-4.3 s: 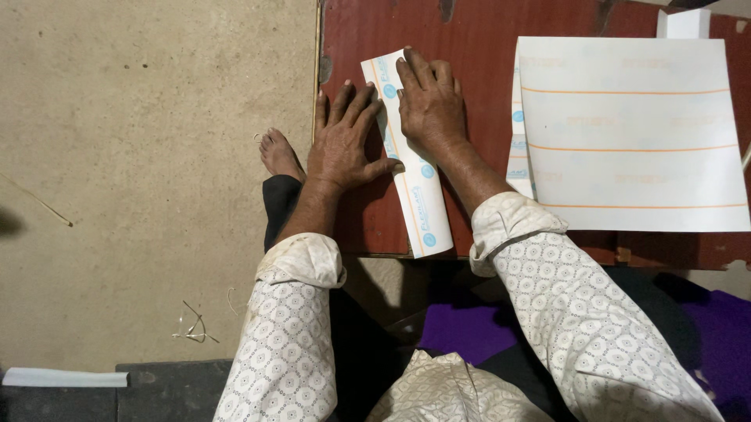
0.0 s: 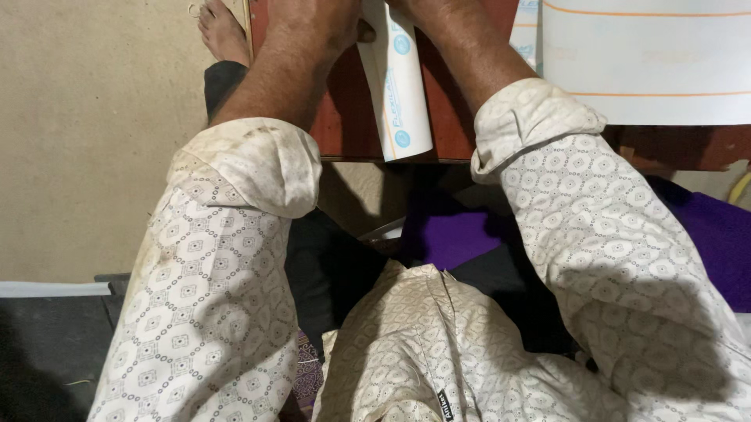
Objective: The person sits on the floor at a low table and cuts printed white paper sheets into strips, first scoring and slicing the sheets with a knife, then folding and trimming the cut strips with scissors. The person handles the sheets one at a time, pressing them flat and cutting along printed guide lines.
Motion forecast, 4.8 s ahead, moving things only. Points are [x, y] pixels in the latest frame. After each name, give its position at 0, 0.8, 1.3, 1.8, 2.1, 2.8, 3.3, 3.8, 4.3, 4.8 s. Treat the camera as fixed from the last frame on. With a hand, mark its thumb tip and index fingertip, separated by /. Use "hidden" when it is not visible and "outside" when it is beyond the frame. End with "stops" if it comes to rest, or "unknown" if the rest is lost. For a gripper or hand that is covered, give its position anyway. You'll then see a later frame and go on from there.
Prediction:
knife with orange-brown handle: hidden hidden hidden hidden hidden [606, 204] outside outside [510, 8] outside

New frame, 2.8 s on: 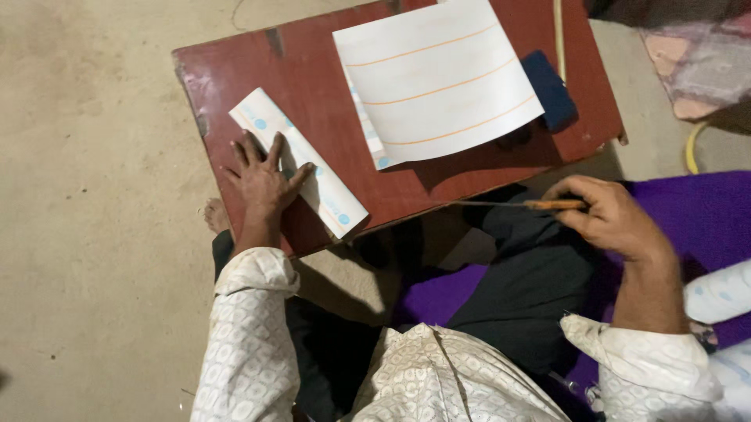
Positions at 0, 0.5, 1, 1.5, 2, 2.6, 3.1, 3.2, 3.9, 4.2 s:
folded white printed paper strip: [299, 162] [308, 160] [308, 159] [310, 160] [311, 160] [310, 156] [297, 142] [297, 141] [304, 145] [299, 141]
knife with orange-brown handle: [528, 204] [372, 113] [380, 117] [384, 121] [361, 87] [339, 75] [362, 83] [363, 87] [396, 135] [407, 154]
left hand: [312, 170]/[279, 135] [321, 169]/[285, 136] [326, 169]/[291, 135] [327, 169]/[302, 140] [327, 171]/[301, 142] [323, 164]/[296, 136] [302, 142]/[285, 118] stops
right hand: [562, 215]/[551, 195] [391, 122]/[387, 105] [319, 129]/[316, 122] [338, 158]/[337, 151] [310, 118]/[311, 113] [276, 77]/[275, 72] [309, 120]/[309, 119] [313, 127]/[314, 127] [368, 192]/[358, 192] [373, 214]/[369, 214]

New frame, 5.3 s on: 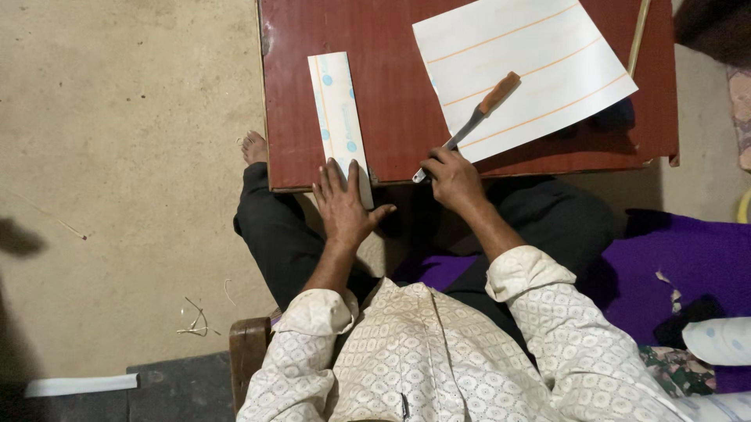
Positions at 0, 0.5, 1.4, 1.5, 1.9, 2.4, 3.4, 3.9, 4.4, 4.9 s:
folded white printed paper strip: [340, 131] [339, 122] [357, 182] [344, 202] [335, 229] [356, 197] [343, 102] stops
left hand: [389, 206]/[350, 160] [349, 197]/[349, 190] [375, 229]/[375, 218] [354, 225]/[355, 212] [347, 240]/[344, 233] [357, 207]/[352, 197] [344, 123]/[318, 85] [335, 114]/[318, 90] stops
right hand: [430, 174]/[423, 165] [405, 194]/[401, 189] [396, 233]/[390, 212] [403, 245]/[391, 221] [420, 247]/[403, 219] [402, 221]/[401, 198] [346, 88]/[353, 78] [338, 98]/[343, 67] [335, 101]/[342, 69] [339, 96]/[345, 75]

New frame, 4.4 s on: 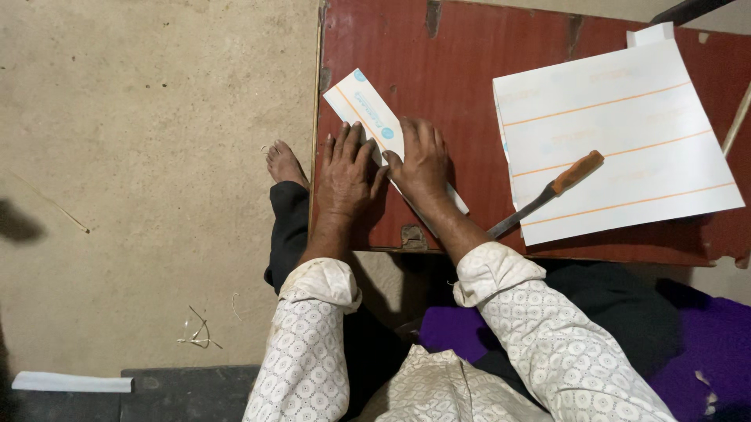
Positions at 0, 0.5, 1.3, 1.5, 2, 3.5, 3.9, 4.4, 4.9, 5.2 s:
left hand: [384, 169]/[370, 139] [386, 168]/[368, 141] [383, 168]/[366, 138] [382, 168]/[366, 141] [385, 168]/[369, 138] [366, 137]/[354, 109] stops
right hand: [387, 153]/[401, 122] [391, 146]/[402, 125] [387, 144]/[398, 117] [386, 146]/[390, 121] [388, 147]/[379, 130] [376, 162]/[380, 122] [378, 151]/[379, 124] [371, 122]/[362, 102] [361, 113]/[349, 85] [361, 112]/[350, 86]

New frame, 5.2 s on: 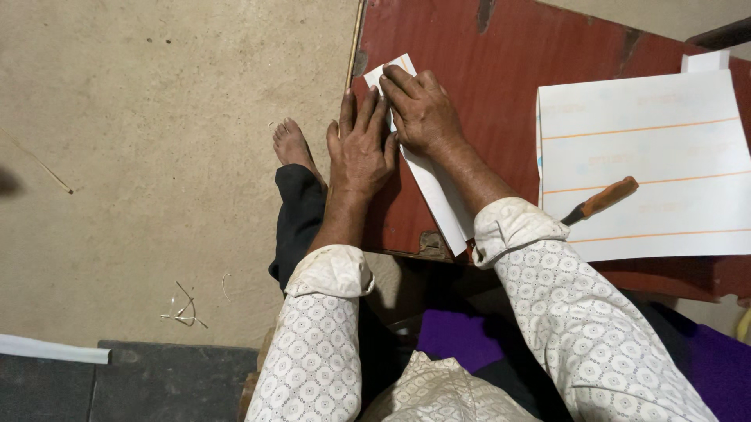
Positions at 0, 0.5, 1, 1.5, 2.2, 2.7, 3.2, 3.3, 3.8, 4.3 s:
right hand: [392, 107]/[384, 78] [393, 108]/[386, 78] [394, 108]/[387, 78] [394, 108]/[387, 78] [392, 109]/[385, 77] [392, 109]/[384, 76] [389, 109]/[382, 76] [388, 109]/[382, 77] [393, 111]/[387, 90] [418, 148]/[412, 136]

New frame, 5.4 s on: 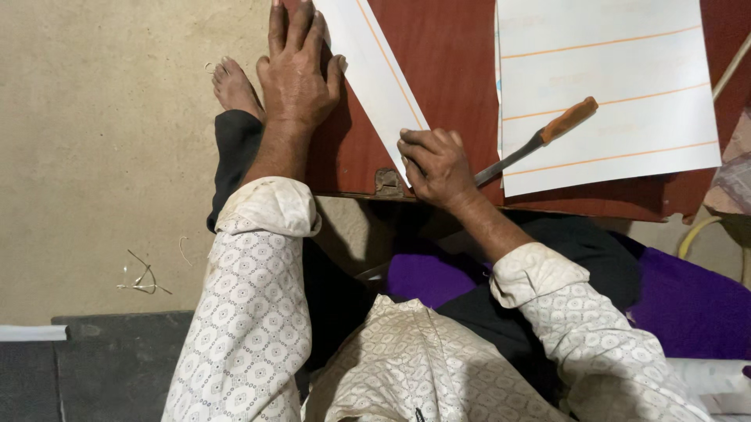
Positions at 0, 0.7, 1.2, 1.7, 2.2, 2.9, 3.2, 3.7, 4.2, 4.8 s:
folded white printed paper strip: [375, 80] [363, 88] [370, 92] [370, 92] [370, 90] [369, 85] [369, 83] [375, 82] [366, 66] [372, 76]
knife with orange-brown handle: [527, 149] [502, 148] [496, 137] [475, 126] [474, 130] [475, 126] [471, 88] outside [419, 13] [416, 4]
left hand: [335, 61]/[314, 16] [338, 81]/[328, 59] [372, 144]/[339, 66] [379, 146]/[356, 87] [381, 144]/[359, 87] [378, 144]/[354, 99] [379, 139]/[355, 100] [380, 140]/[363, 104] [376, 135]/[364, 100] [377, 134]/[366, 94]
right hand: [405, 158]/[401, 147] [444, 212]/[439, 195] [458, 182]/[452, 175] [417, 157]/[416, 147] [397, 163]/[396, 152] [400, 139]/[399, 128] [387, 97]/[385, 86] outside outside outside

